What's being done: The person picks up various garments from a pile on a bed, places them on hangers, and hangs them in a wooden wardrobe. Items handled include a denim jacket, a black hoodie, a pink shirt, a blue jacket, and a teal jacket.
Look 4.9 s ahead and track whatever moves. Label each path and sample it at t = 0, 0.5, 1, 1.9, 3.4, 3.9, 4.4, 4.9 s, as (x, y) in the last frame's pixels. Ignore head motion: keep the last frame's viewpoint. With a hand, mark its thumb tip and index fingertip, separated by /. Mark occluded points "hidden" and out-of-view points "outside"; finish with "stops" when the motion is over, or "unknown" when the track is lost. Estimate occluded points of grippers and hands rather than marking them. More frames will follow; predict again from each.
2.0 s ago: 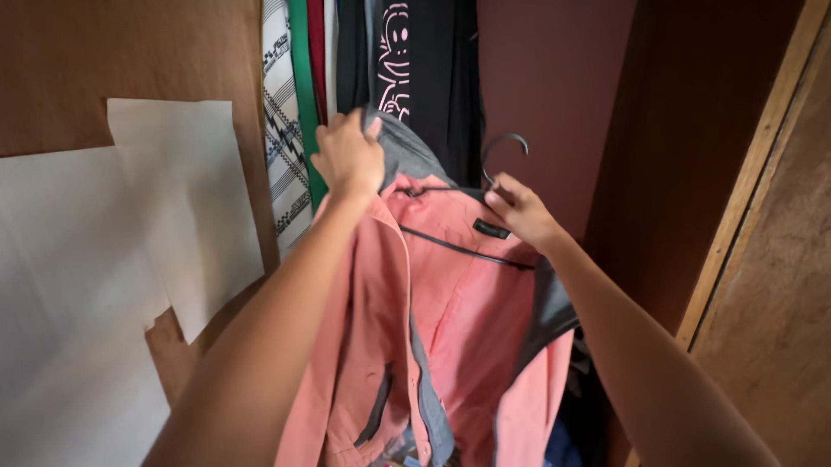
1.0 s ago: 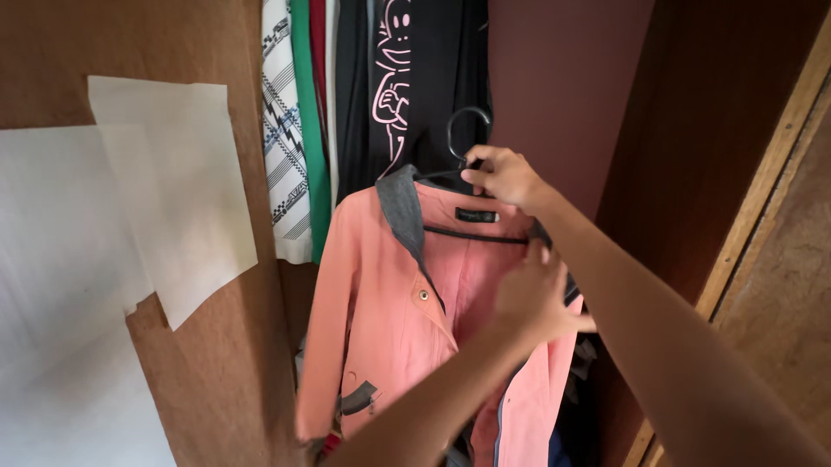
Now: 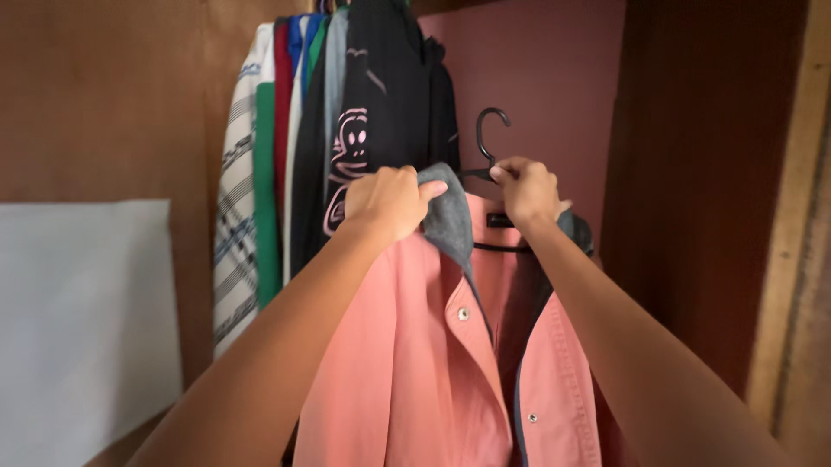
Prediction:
pink jacket with gray collar: (435, 350) (422, 217) (412, 151) (418, 134) (411, 157) (358, 127) stops
black hanger: (495, 173) (468, 90) (436, 6) outside (426, 18) stops
left hand: (441, 183)/(409, 191) (432, 79)/(406, 92) (415, 1)/(391, 5) outside (442, 87)/(445, 83) (461, 62)/(455, 60) (454, 53)/(451, 41) (449, 61)/(449, 54)
right hand: (494, 171)/(496, 169) (470, 86)/(474, 85) (446, 53)/(454, 35) (424, 52)/(430, 42) (457, 85)/(456, 82) (452, 92)/(450, 92) (457, 87)/(455, 86) (453, 83)/(456, 79)

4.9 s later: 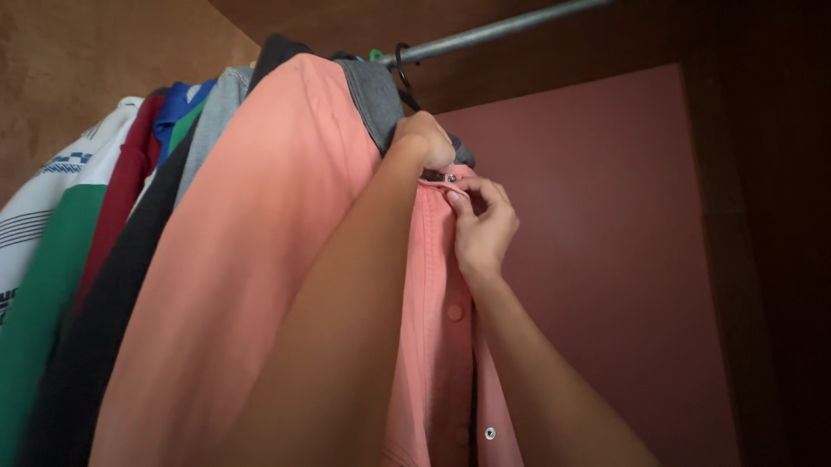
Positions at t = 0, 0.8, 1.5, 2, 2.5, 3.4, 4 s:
pink jacket with gray collar: (286, 259) (287, 263) (291, 264) (284, 261) (285, 267) (286, 257) (301, 250)
left hand: (446, 164)/(444, 156) (456, 190)/(444, 150) (451, 184)/(445, 152) (458, 189)/(445, 149) (456, 174)/(438, 151) (468, 182)/(432, 153) (477, 170)/(463, 162)
right hand: (455, 193)/(459, 187) (453, 182)/(459, 169) (454, 181)/(450, 186) (455, 178)/(449, 185) (459, 180)/(449, 178) (451, 181)/(445, 179) (463, 193)/(455, 187)

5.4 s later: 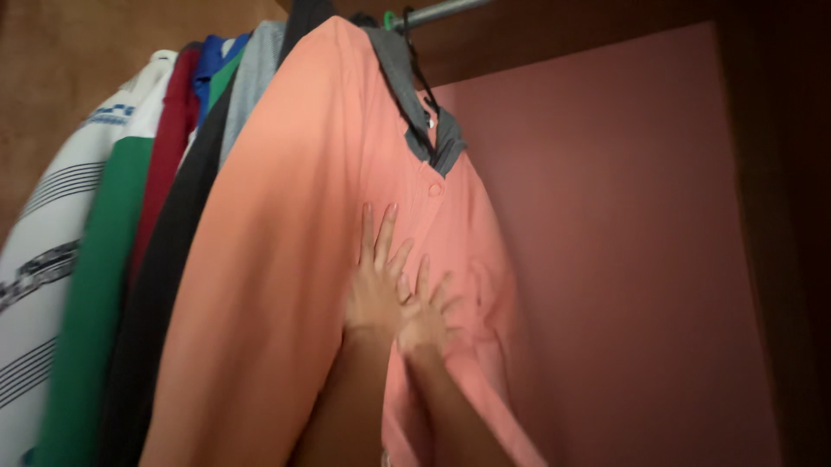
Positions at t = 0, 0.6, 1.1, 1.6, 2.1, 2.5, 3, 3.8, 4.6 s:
pink jacket with gray collar: (351, 266) (364, 298) (407, 326) outside stops
left hand: (408, 283)/(409, 230) (402, 426)/(425, 361) (473, 426)/(458, 374) (403, 343)/(417, 348) outside/(315, 451) unknown
right hand: (395, 283)/(421, 254) (442, 445)/(451, 395) (464, 386)/(470, 377) (443, 338)/(415, 345) outside/(313, 410) unknown

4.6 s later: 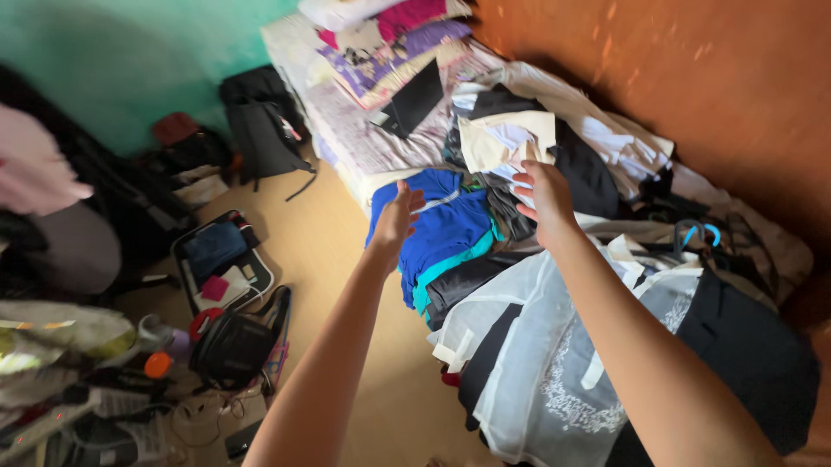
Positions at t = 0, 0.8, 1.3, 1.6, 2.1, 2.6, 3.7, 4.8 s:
blue hoodie: (435, 227) (435, 227) (435, 227) (431, 225) (418, 190) (420, 114) (544, 141) outside
green plastic hanger: hidden (468, 185) (468, 185) (474, 194) (445, 162) (451, 76) (734, 107) hidden
left hand: (403, 182)/(423, 192) (442, 159)/(449, 178) (455, 181)/(456, 197) (444, 188)/(447, 201) (437, 166)/(428, 153) (435, 93)/(441, 74) outside unknown
right hand: (530, 165)/(523, 166) (494, 158)/(489, 167) (478, 188)/(477, 194) (470, 195)/(483, 199) (441, 163)/(442, 168) (444, 75)/(448, 87) (743, 92)/(763, 133) unknown

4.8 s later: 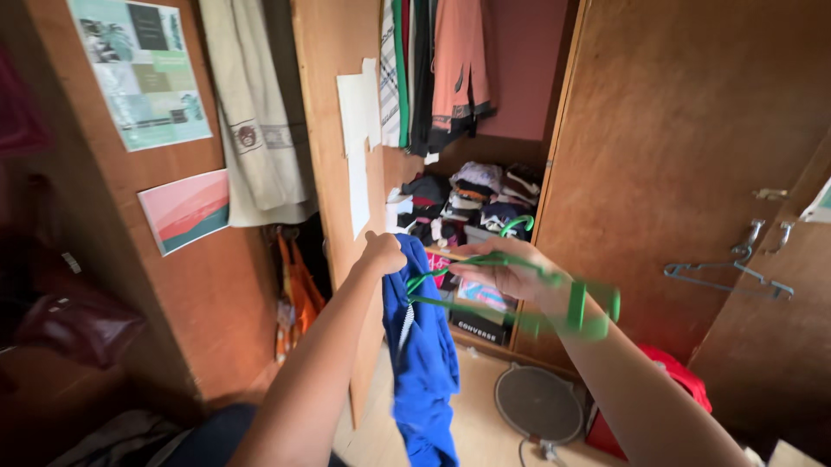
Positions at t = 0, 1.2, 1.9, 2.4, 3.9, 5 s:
blue hoodie: (422, 350) (468, 201) (471, 164) (453, 135) (477, 89) (492, 26)
green plastic hanger: (496, 262) (511, 141) (477, 100) (459, 90) (498, 52) outside
left hand: (399, 259)/(398, 257) (482, 134)/(473, 140) (453, 100)/(444, 109) (439, 92)/(433, 95) (466, 44)/(458, 51) outside
right hand: (480, 247)/(460, 256) (517, 150)/(530, 138) (508, 162)/(500, 163) (507, 150)/(507, 133) (501, 48)/(497, 51) outside

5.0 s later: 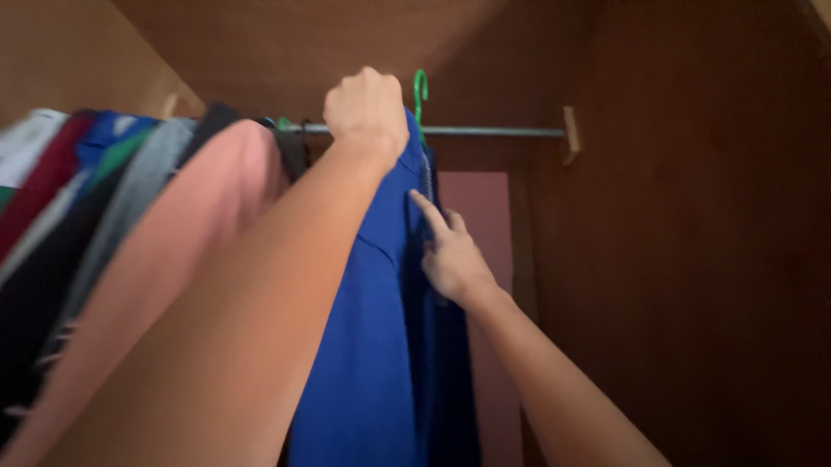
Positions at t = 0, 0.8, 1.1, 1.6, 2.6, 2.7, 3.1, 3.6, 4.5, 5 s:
blue hoodie: (383, 311) (412, 348) (427, 366) (378, 371) outside outside outside outside hidden hidden
left hand: (379, 120)/(380, 110) (441, 155)/(409, 117) (436, 216)/(415, 213) (407, 376)/(398, 370) outside unknown
right hand: (432, 248)/(417, 189) (455, 190)/(447, 187) (444, 229)/(440, 220) (407, 393)/(430, 364) outside unknown

